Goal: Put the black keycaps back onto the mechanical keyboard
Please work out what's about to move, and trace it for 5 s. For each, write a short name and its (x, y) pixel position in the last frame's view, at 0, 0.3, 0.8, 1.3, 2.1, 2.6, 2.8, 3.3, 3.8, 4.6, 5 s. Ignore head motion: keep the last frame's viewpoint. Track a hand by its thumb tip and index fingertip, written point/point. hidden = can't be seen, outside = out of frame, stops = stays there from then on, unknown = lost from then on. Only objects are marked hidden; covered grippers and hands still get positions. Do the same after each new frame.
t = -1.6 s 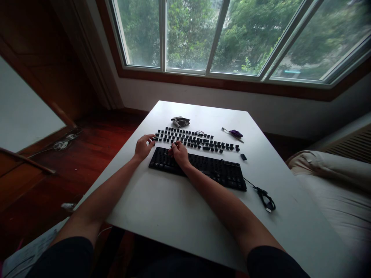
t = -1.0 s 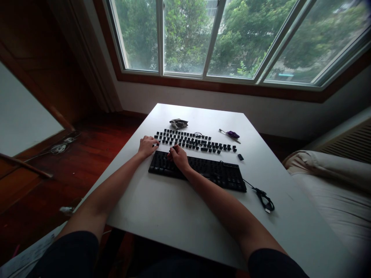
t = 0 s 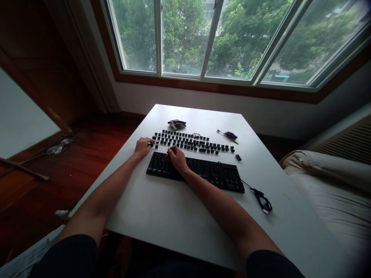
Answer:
left hand: (150, 145)/(154, 143) (150, 145)/(155, 143) (155, 147)/(158, 147) (161, 158)/(162, 155) (161, 159)/(162, 155) (161, 159)/(162, 155) (162, 158)/(162, 155) (161, 159)/(162, 155) (166, 157)/(167, 154) (167, 157)/(170, 154) (168, 159)/(171, 155)
right hand: (168, 149)/(169, 153) (168, 149)/(169, 152) (167, 148)/(169, 150) (164, 154)/(165, 155) (163, 161)/(162, 160) (163, 161)/(163, 161) (162, 164)/(161, 163) (169, 154)/(169, 154) (172, 150)/(171, 150) (175, 147)/(176, 148) (175, 146)/(177, 148)

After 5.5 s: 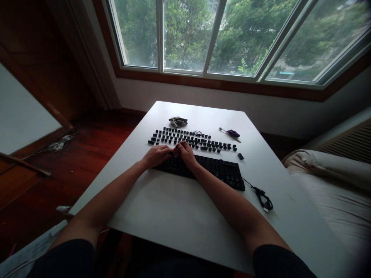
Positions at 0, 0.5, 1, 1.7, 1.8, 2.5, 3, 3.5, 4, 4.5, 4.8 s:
red keycap puller: (175, 151) (177, 151) (178, 151) (178, 151) (178, 151) (176, 147) (171, 152) (169, 157) (172, 155) (177, 152) (178, 149)
small black keycap: (173, 153) (166, 145) (161, 142) (158, 142) (158, 142) hidden hidden hidden hidden hidden hidden
left hand: (170, 156)/(174, 153) (166, 148)/(168, 146) (162, 144)/(162, 142) (158, 143)/(159, 142) (158, 143)/(159, 142) (163, 143)/(164, 143) (170, 153)/(170, 150) stops
right hand: (178, 144)/(179, 146) (180, 143)/(181, 145) (180, 143)/(181, 145) (180, 144)/(180, 146) (180, 144)/(180, 146) (174, 148)/(176, 144) (170, 153)/(170, 152) (171, 160)/(169, 160) (173, 156)/(172, 155) (176, 148)/(178, 147) (179, 146)/(179, 145)

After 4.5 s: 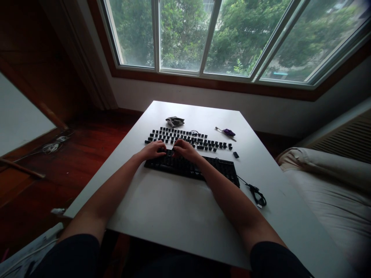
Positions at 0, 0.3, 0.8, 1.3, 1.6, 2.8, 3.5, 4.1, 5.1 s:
small black keycap: (173, 154) (174, 152) (176, 149) (177, 149) (176, 151) (162, 141) (162, 142) hidden hidden
left hand: (165, 154)/(166, 151) (164, 152)/(168, 150) (169, 153)/(171, 149) (170, 152)/(173, 147) (171, 153)/(175, 151) (163, 143)/(164, 142) (163, 143)/(164, 142) (168, 154)/(170, 152) (170, 154)/(171, 152)
right hand: (172, 148)/(174, 147) (175, 145)/(175, 144) (176, 143)/(178, 143) (177, 142)/(180, 142) (178, 143)/(180, 143) (180, 146)/(181, 146) (176, 146)/(178, 145) (170, 150)/(171, 153) (173, 147)/(175, 148)

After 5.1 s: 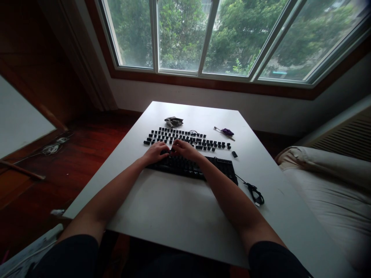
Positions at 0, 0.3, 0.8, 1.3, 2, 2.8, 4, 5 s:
red keycap puller: (172, 150) (175, 146) (177, 145) (178, 147) (178, 148) (180, 148) (179, 148) (174, 150)
small black keycap: (172, 153) (174, 149) (176, 148) (176, 150) (175, 150) (165, 141) (163, 143) hidden
left hand: (168, 155)/(169, 152) (167, 151)/(171, 149) (171, 151)/(172, 145) (171, 153)/(174, 151) (173, 154)/(176, 152) (164, 143)/(165, 142) (162, 144)/(166, 143) (172, 154)/(174, 151)
right hand: (171, 148)/(173, 149) (175, 142)/(177, 143) (176, 139)/(178, 141) (179, 141)/(180, 143) (178, 142)/(180, 143) (180, 142)/(181, 144) (179, 145)/(180, 144) (173, 148)/(174, 150)

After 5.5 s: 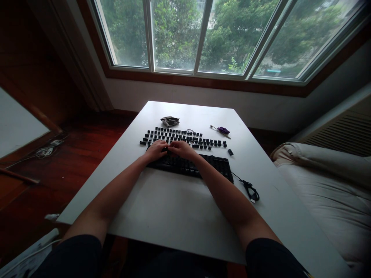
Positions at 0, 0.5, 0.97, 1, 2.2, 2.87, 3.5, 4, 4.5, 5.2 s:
red keycap puller: (168, 150) (167, 152) (169, 154) (169, 154) (180, 148) (180, 148) (181, 151) stops
small black keycap: hidden hidden hidden hidden (178, 151) (177, 150) (179, 153) (166, 142) stops
left hand: (167, 152)/(170, 150) (166, 151)/(167, 151) (168, 153)/(170, 150) (168, 153)/(170, 150) (168, 153)/(171, 151) (174, 153)/(176, 148) (178, 158)/(180, 154) (166, 145)/(166, 142) stops
right hand: (169, 149)/(169, 150) (168, 156)/(167, 157) (170, 155)/(168, 155) (170, 155)/(168, 155) (179, 145)/(180, 146) stops

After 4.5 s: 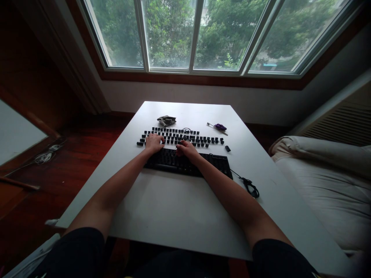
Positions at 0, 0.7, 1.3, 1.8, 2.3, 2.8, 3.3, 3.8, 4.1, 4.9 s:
red keycap puller: (178, 150) (178, 150) (173, 150) (171, 151) (169, 154) (171, 154) (176, 146) (176, 146) (178, 146) (176, 151)
left hand: (164, 145)/(163, 142) (163, 145)/(163, 143) (168, 151)/(168, 149) (169, 153)/(169, 150) (168, 152)/(168, 150) (169, 153)/(168, 150) (168, 149)/(169, 148) (172, 152)/(173, 149) (172, 153)/(174, 145) (172, 150)/(174, 148)
right hand: (177, 145)/(178, 144) (176, 145)/(178, 144) (172, 148)/(174, 149) (171, 149)/(173, 150) (169, 156)/(169, 156) (172, 158)/(171, 157) (176, 145)/(178, 144) (176, 143)/(177, 143) (177, 141)/(180, 143) (174, 145)/(178, 146)

